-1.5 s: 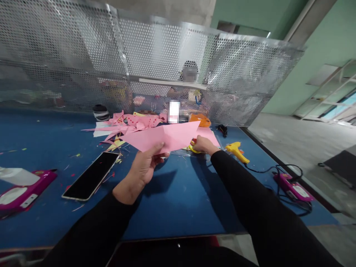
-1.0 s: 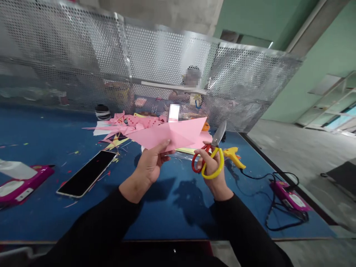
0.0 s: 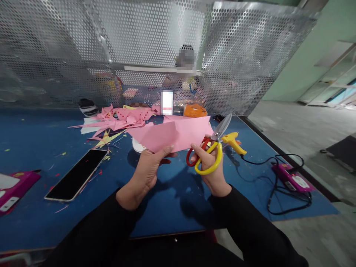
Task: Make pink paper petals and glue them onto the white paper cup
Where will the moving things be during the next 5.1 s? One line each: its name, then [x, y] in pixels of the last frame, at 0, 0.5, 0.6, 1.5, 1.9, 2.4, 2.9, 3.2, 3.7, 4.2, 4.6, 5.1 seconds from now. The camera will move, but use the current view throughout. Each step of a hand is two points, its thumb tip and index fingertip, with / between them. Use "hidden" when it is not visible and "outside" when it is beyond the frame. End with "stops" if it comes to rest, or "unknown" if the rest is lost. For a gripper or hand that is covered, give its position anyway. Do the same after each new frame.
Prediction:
folded pink paper petal: [172, 136] [137, 124] [133, 123] [142, 135] [143, 135] [139, 135] [139, 134] [141, 133] [145, 127] [151, 147] [152, 153] [152, 161]
scissors with yellow and red handles: [211, 146] [183, 159] [179, 164] [178, 168] [180, 168] [179, 168] [179, 168] [179, 168] [184, 162] [189, 174] [190, 180] [192, 180]
left hand: [176, 146]/[171, 145] [147, 132]/[145, 134] [144, 131]/[142, 133] [157, 140]/[157, 141] [159, 139]/[159, 142] [159, 139]/[159, 141] [159, 139]/[158, 141] [158, 138]/[157, 138] [153, 134]/[160, 151] [156, 145]/[151, 142] [156, 153]/[152, 156] [157, 157]/[151, 160]
right hand: [193, 143]/[204, 136] [181, 171]/[173, 155] [175, 179]/[169, 163] [170, 175]/[166, 168] [171, 173]/[166, 166] [171, 173]/[166, 167] [171, 175]/[166, 168] [172, 175]/[166, 169] [174, 167]/[172, 161] [178, 184]/[179, 169] [180, 191]/[180, 172] [192, 195]/[177, 182]

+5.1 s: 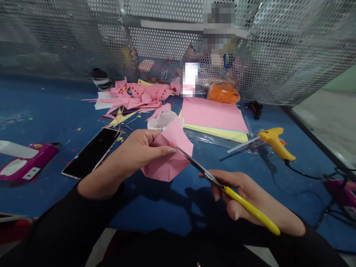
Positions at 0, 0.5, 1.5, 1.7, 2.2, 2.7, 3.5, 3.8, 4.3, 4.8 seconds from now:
folded pink paper petal: [170, 154] [170, 155] [169, 156] [168, 156] [167, 158] [165, 158] [149, 149] [153, 153] [170, 170] [190, 175]
scissors with yellow and red handles: [222, 187] [221, 188] [219, 187] [218, 187] [218, 188] [217, 186] [238, 162] [210, 121] [217, 126] [217, 126]
left hand: [178, 150]/[169, 153] [178, 151]/[169, 155] [175, 147]/[175, 145] [175, 147]/[174, 146] [175, 148]/[175, 145] [176, 149]/[173, 146] [158, 130]/[156, 130] [163, 139]/[162, 137] [184, 161]/[179, 155] [193, 177]/[189, 173]
right hand: [229, 216]/[198, 182] [221, 208]/[199, 191] [212, 202]/[206, 196] [211, 202]/[204, 196] [211, 202]/[202, 194] [210, 202]/[201, 192] [225, 170]/[219, 153] [210, 119]/[217, 120] [214, 162]/[228, 133] [212, 178]/[202, 167]

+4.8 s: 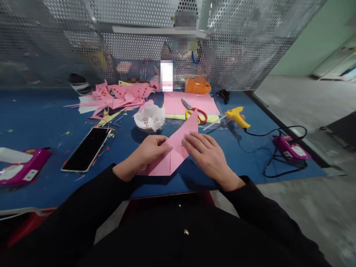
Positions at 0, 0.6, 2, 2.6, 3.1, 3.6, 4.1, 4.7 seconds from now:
left hand: [176, 149]/[174, 149] [165, 149]/[168, 144] [175, 153]/[173, 157] [175, 152]/[173, 157] [173, 153]/[172, 157] [173, 152]/[171, 157] [171, 153]/[171, 153] [180, 171]/[179, 156]
right hand: [191, 149]/[182, 142] [184, 161]/[180, 159] [188, 154]/[189, 150] [187, 155]/[188, 158] [188, 155]/[189, 159] [187, 154]/[189, 159] [187, 154]/[190, 158] [192, 154]/[192, 154]

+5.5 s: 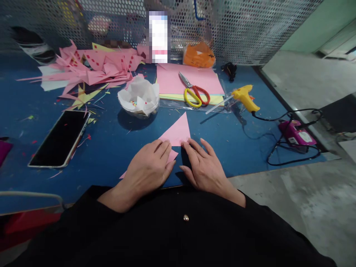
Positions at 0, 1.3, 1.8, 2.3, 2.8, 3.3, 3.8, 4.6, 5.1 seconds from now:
folded pink paper petal: [175, 136] [175, 137] [168, 143] [168, 137] [176, 142] [173, 141] [169, 139] stops
left hand: [174, 160]/[174, 146] [172, 159]/[173, 146] [156, 152]/[158, 144] [172, 160]/[172, 147] [163, 153]/[165, 139] [167, 159]/[168, 153] [166, 157]/[165, 158] [165, 150]/[166, 151] [166, 146]/[163, 150]
right hand: [179, 165]/[181, 143] [179, 168]/[180, 145] [187, 147]/[179, 145] [183, 140]/[179, 141] [192, 156]/[185, 152] [175, 169]/[181, 164] [175, 147]/[176, 149] [177, 145]/[174, 147] [180, 145]/[175, 147]

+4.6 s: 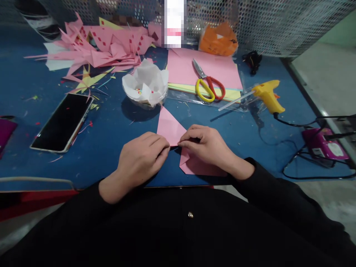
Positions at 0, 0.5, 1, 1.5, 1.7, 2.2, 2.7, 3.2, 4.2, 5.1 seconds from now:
left hand: [169, 146]/[169, 148] [169, 143]/[167, 146] [162, 145]/[161, 143] [161, 142]/[161, 144] [162, 141]/[161, 143] [161, 141]/[159, 143] [171, 152]/[175, 143] [175, 157]/[176, 144] [169, 163]/[172, 146] [175, 162]/[178, 142]
right hand: [182, 142]/[178, 144] [185, 142]/[179, 144] [183, 141]/[180, 145] [181, 141]/[181, 145] [181, 141]/[181, 144] [181, 142]/[181, 144] [181, 141]/[181, 144] [188, 155]/[180, 141] [182, 167]/[176, 147] [181, 165]/[175, 147]

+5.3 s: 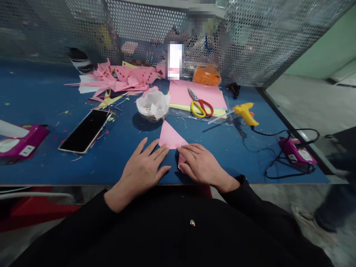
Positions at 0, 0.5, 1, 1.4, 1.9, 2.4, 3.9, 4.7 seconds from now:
folded pink paper petal: [175, 139] [175, 140] [181, 147] [179, 146] [183, 149] [185, 151] [166, 150] [174, 145]
yellow hot glue gun: [245, 112] [245, 112] [245, 112] [245, 112] [244, 108] [246, 109] [209, 126] [211, 138]
left hand: [171, 165]/[173, 150] [167, 144]/[159, 140] [165, 143]/[161, 134] [166, 143]/[163, 134] [167, 145]/[164, 144] [166, 145]/[166, 146] [164, 136]/[169, 140] [167, 138]/[168, 140]
right hand: [181, 164]/[176, 151] [181, 164]/[176, 151] [177, 134]/[183, 135] [179, 136]/[180, 136] [242, 117]/[247, 112] [246, 117]/[252, 112] [200, 133]/[195, 132] [202, 141]/[202, 138]

